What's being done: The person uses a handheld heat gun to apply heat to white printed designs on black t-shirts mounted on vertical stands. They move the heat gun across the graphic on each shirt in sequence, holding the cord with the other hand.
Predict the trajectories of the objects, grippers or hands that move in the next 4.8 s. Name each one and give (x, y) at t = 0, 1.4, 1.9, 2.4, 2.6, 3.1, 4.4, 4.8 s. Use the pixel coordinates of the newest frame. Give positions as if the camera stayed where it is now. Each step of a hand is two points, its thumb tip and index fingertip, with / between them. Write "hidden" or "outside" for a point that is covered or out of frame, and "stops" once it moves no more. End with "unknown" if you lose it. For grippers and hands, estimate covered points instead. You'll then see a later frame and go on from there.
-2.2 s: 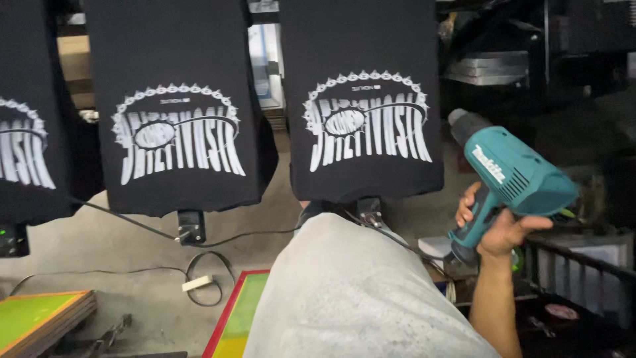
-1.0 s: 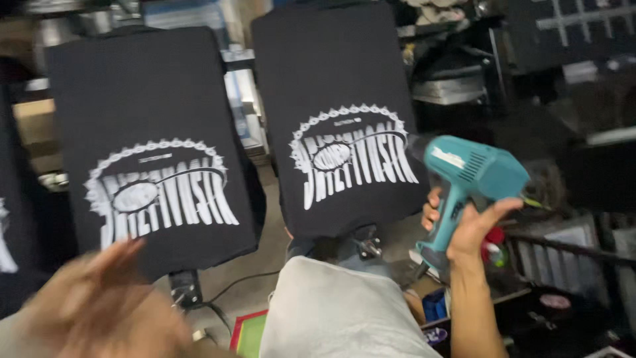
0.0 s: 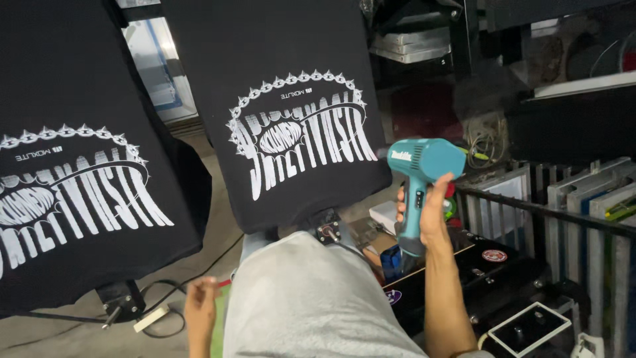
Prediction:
teal Makita heat gun: (421, 173) (399, 115) (349, 114) (291, 124) (271, 125) (237, 138) (396, 111) (382, 125)
left hand: (210, 282)/(211, 281) (207, 314)/(213, 314) (214, 328)/(222, 326) (226, 330)/(232, 330) (225, 332)/(232, 329) (221, 336)/(229, 334) (229, 325)/(235, 322) (227, 324)/(233, 322)
right hand: (454, 177)/(401, 198) (431, 114)/(384, 142) (380, 110)/(338, 135) (315, 120)/(287, 138) (298, 120)/(276, 152) (258, 130)/(241, 161) (431, 105)/(382, 129) (418, 117)/(371, 144)

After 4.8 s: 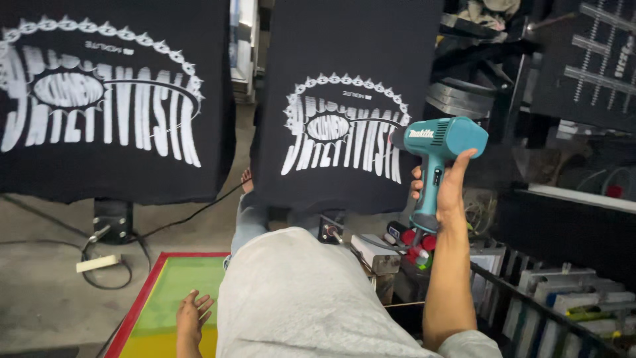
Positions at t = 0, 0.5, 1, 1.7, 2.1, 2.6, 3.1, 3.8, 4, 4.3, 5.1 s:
teal Makita heat gun: (437, 149) (388, 132) (331, 124) (394, 143) (443, 158) (433, 162) (376, 147) (313, 149) (339, 155) (403, 162) (424, 173)
right hand: (475, 152)/(417, 163) (420, 133)/(366, 141) (362, 122)/(320, 143) (428, 146)/(374, 155) (480, 163)/(424, 173) (472, 167)/(414, 175) (410, 148)/(360, 156) (342, 149)/(310, 184) (367, 154)/(329, 186) (438, 165)/(387, 179) (461, 175)/(409, 194)

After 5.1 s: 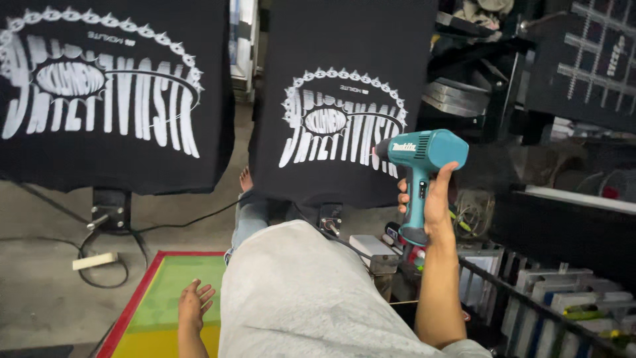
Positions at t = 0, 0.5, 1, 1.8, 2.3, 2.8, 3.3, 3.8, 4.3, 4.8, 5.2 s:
teal Makita heat gun: (420, 162) (368, 151) (313, 146) (418, 168) (434, 178) (379, 161) (316, 154) (373, 164) (447, 183) (428, 183) (379, 172)
right hand: (456, 163)/(405, 184) (398, 149)/(353, 166) (337, 142)/(306, 176) (453, 170)/(402, 190) (467, 182)/(414, 185) (410, 159)/(367, 186) (342, 151)/(315, 191) (401, 165)/(363, 195) (477, 186)/(423, 196) (462, 186)/(410, 201) (408, 173)/(367, 203)

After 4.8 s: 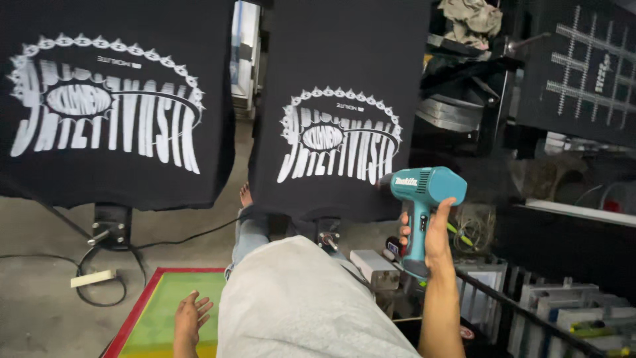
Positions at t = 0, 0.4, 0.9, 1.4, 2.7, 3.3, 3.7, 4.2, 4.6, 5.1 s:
teal Makita heat gun: (422, 196) (373, 185) (321, 182) (306, 176) (358, 148) (393, 111) (383, 107) (442, 147) (448, 138) (412, 97)
left hand: (193, 293)/(199, 294) (190, 304)/(197, 304) (200, 309)/(207, 310) (203, 313)/(210, 311) (274, 213)/(266, 194) (300, 199)/(289, 175) (303, 201)/(292, 175) (299, 205)/(289, 176) (298, 203)/(291, 174) (303, 210)/(299, 179)
right hand: (455, 198)/(406, 214) (401, 186)/(363, 216) (344, 181)/(320, 219) (326, 174)/(309, 213) (376, 152)/(338, 178) (430, 104)/(375, 134) (417, 103)/(366, 136) (479, 147)/(418, 164) (479, 139)/(426, 144) (444, 94)/(395, 119)

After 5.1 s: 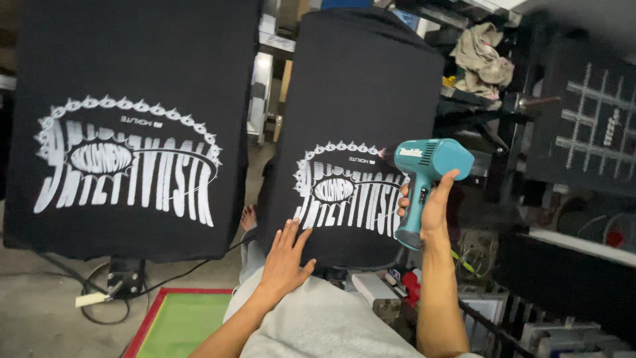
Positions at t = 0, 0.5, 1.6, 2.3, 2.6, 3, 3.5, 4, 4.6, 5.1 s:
teal Makita heat gun: (426, 169) (368, 157) (325, 194) (355, 164) (402, 161) (445, 178) (449, 216) (419, 194) (402, 206) (416, 279)
black power cord: (78, 277) (78, 277) (78, 277) (78, 277) (78, 277) (78, 277) (78, 277) (78, 277) (44, 234) (31, 335)
left hand: (313, 261)/(310, 229) (310, 267)/(305, 234) (304, 267)/(296, 235) (306, 267)/(298, 234) (309, 264)/(302, 231) (311, 257)/(308, 227) (313, 265)/(311, 234) (225, 266)/(223, 248) (57, 225)/(33, 220) (50, 323)/(61, 319)
right hand: (459, 173)/(408, 186) (400, 149)/(354, 178) (348, 188)/(323, 229) (379, 157)/(342, 185) (435, 157)/(382, 184) (477, 179)/(425, 182) (480, 219)/(430, 230) (438, 203)/(396, 201) (414, 213)/(388, 201) (439, 290)/(396, 294)

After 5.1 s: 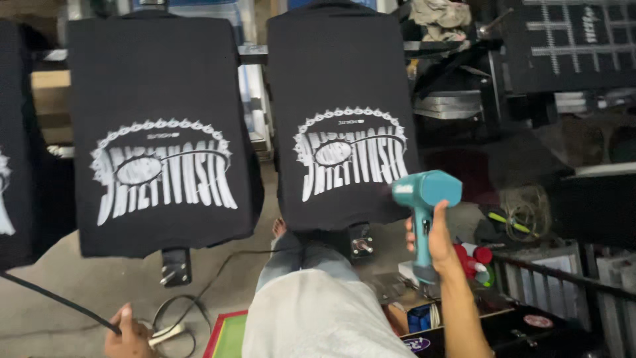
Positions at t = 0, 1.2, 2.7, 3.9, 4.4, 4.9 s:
teal Makita heat gun: (424, 201) (322, 147) (239, 135) (331, 144) (305, 146) (269, 142)
black power cord: (111, 326) (183, 258) (180, 291) (166, 283) (174, 284) (176, 282)
left hand: (123, 310)/(132, 309) (194, 263)/(204, 266) (189, 297)/(195, 291) (184, 273)/(189, 273) (182, 277)/(193, 274) (184, 281)/(189, 277)
right hand: (447, 202)/(412, 223) (329, 139)/(316, 162) (240, 124)/(237, 149) (341, 135)/(323, 155) (315, 134)/(299, 157) (274, 128)/(267, 152)

